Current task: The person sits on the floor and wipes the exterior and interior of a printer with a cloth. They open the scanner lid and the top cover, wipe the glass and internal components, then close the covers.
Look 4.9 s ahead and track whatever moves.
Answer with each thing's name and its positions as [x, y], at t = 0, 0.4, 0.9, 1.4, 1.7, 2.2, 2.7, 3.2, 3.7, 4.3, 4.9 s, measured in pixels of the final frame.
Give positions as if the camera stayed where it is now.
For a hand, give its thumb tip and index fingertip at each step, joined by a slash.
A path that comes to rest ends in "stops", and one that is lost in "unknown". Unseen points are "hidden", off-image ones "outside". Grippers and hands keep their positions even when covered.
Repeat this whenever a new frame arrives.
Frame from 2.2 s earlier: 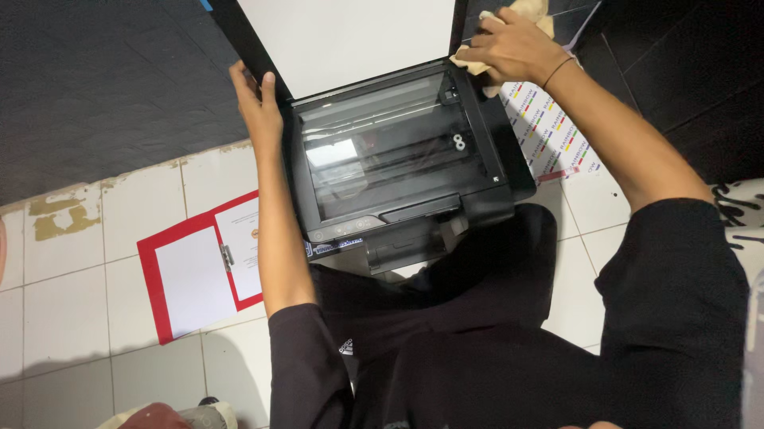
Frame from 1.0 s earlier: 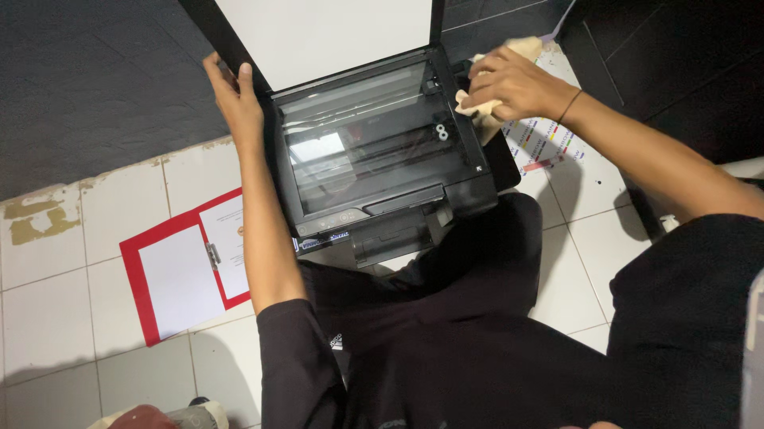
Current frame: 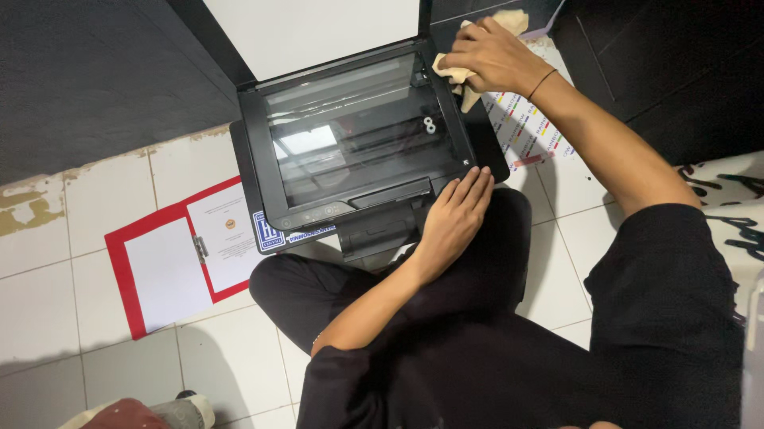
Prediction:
beige cloth: [470, 62] [478, 80] [491, 118] [488, 115] [480, 72] [484, 108] [499, 136] [501, 166] [493, 190] [328, 268] [234, 194]
left hand: [478, 207]/[489, 175] [478, 205]/[488, 175] [474, 202]/[488, 173] [475, 203]/[487, 175] [475, 202]/[488, 173] [474, 201]/[486, 173] [474, 202]/[485, 174] [479, 205]/[492, 175] [437, 241]/[424, 228] [334, 268]/[329, 242] [229, 233]/[198, 220]
right hand: [472, 74]/[446, 67] [477, 89]/[450, 85] [492, 126]/[460, 127] [493, 121]/[463, 120] [473, 70]/[468, 52] [481, 114]/[458, 111] [495, 141]/[464, 145] [509, 157]/[483, 160] [508, 163]/[507, 155] [338, 297]/[326, 244] [240, 213]/[231, 183]

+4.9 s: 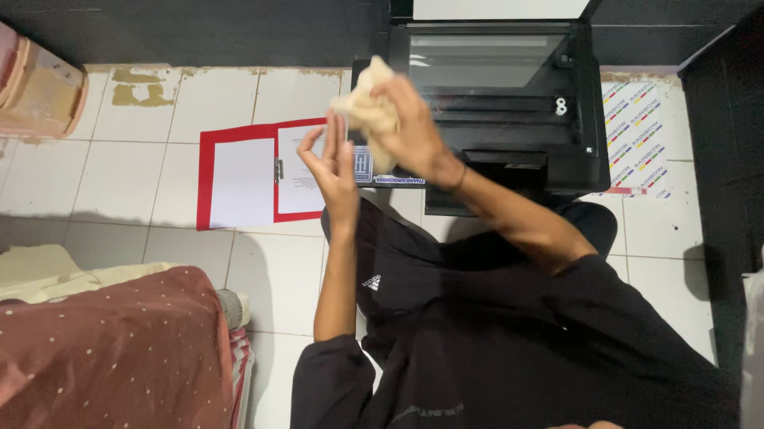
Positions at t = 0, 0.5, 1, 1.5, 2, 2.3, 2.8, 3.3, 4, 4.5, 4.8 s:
beige cloth: [371, 110] [372, 91] [416, 113] [679, 99] [621, 147] [614, 154] [610, 159] [615, 164] [622, 172] [617, 175] [627, 162]
left hand: [348, 147]/[325, 126] [365, 144]/[355, 125] [376, 137]/[369, 111] [431, 127]/[431, 105] [447, 116]/[450, 97] [435, 117]/[439, 99] [478, 172]/[485, 154] [490, 172]/[498, 148] [649, 205]/[681, 190] [656, 215]/[689, 209] [641, 210]/[678, 202]
right hand: [368, 129]/[374, 98] [376, 112]/[380, 84] [412, 129]/[425, 94] [684, 95]/[723, 76] [606, 141]/[640, 132] [600, 146]/[631, 137] [605, 139]/[614, 137] [638, 142]/[644, 126] [609, 178]/[602, 165] [602, 167]/[587, 161] [665, 149]/[634, 147]

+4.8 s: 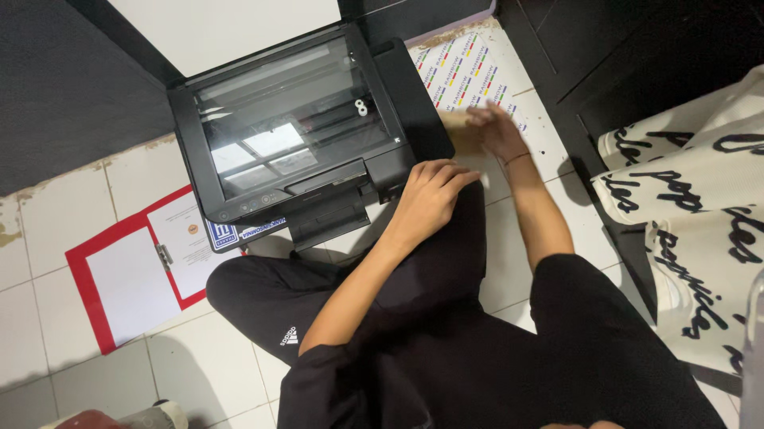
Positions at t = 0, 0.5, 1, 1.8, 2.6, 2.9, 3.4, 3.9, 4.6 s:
beige cloth: [461, 129] [498, 100] [458, 77] [469, 108] [424, 107] stops
left hand: [453, 188]/[474, 171] [483, 125]/[433, 35] [438, 48]/outside [436, 70]/[405, 33] [295, 208]/[284, 195] [289, 221]/[277, 203] [294, 222]/[278, 199] [286, 219]/[278, 203] [291, 216]/[280, 206]
right hand: [485, 105]/[464, 111] [610, 27]/[538, 24] [469, 137]/[540, 21] [475, 63]/[479, 55] [432, 93]/[430, 84] [375, 177]/[370, 168] [330, 206]/[319, 180] [325, 196]/[322, 190] [325, 198]/[323, 198]

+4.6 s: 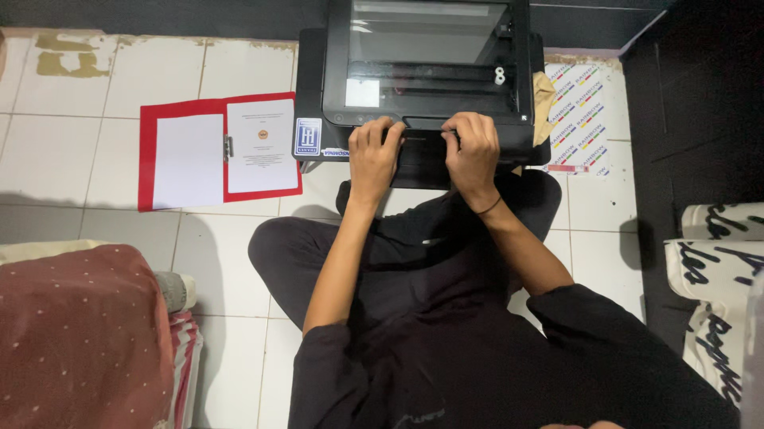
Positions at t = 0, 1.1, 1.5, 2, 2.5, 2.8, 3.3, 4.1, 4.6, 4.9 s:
beige cloth: [543, 105] [543, 105] [543, 105] [543, 105] [534, 88] [538, 91] [550, 72] stops
black printer with scanner lid: [432, 72] [428, 73] [433, 85] [428, 79] [428, 79] [428, 79] [428, 79] [426, 57] [428, 54] [419, 57]
left hand: [401, 139]/[400, 124] [393, 160]/[394, 155] [392, 187]/[389, 182] [391, 185]/[388, 181] [399, 189]/[396, 184] [394, 190]/[392, 184] [305, 105]/[298, 95] [324, 65]/[325, 59] [318, 52]/[318, 53] [314, 35]/[313, 49]
right hand: [446, 132]/[448, 130] [440, 168]/[442, 164] [442, 195]/[442, 187] [535, 164]/[537, 166] [535, 103]/[537, 89] [528, 106]/[538, 103] [559, 100]/[539, 95] [522, 83]/[521, 70] [536, 74]/[512, 63] [515, 57]/[499, 69]

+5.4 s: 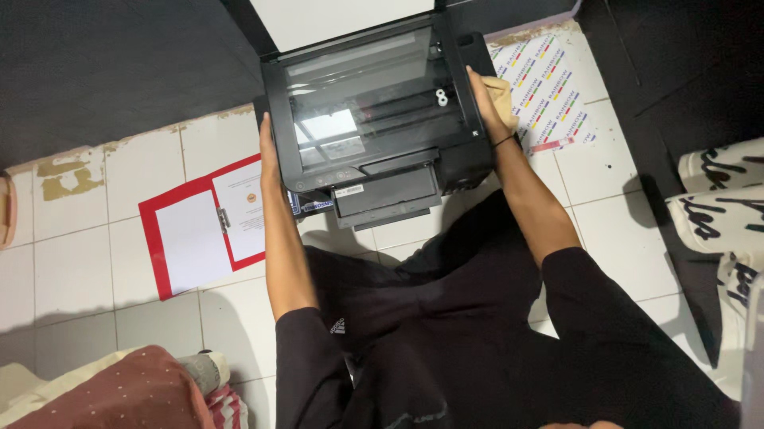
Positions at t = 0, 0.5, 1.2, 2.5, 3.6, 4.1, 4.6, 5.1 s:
black printer with scanner lid: [372, 102] [379, 103] [376, 104] [354, 115] [357, 107] stops
left hand: [266, 113]/[289, 112] [276, 104]/[301, 109] [273, 104]/[294, 105] [252, 96]/[230, 91] [454, 187]/[434, 153] [432, 186]/[405, 158] [245, 166]/[234, 152] [264, 169]/[261, 146]
right hand: [466, 52]/[453, 70] [468, 55]/[451, 64] [475, 49]/[453, 60] [462, 114]/[455, 95] [447, 193]/[442, 163] [457, 174]/[453, 151] [459, 154]/[461, 118] [473, 149]/[468, 135]

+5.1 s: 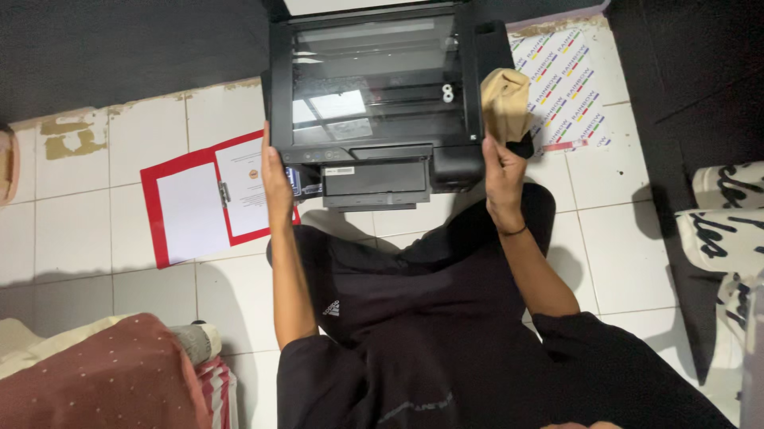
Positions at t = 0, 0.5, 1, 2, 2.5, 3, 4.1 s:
left hand: [272, 147]/[270, 124] [273, 145]/[274, 122] [275, 147]/[275, 125] [287, 157]/[284, 134] [277, 151]/[286, 130] [280, 149]/[286, 128] [298, 162]/[287, 133]
right hand: [487, 142]/[484, 128] [495, 138]/[491, 123] [497, 137]/[484, 141] [513, 113]/[508, 100] unknown

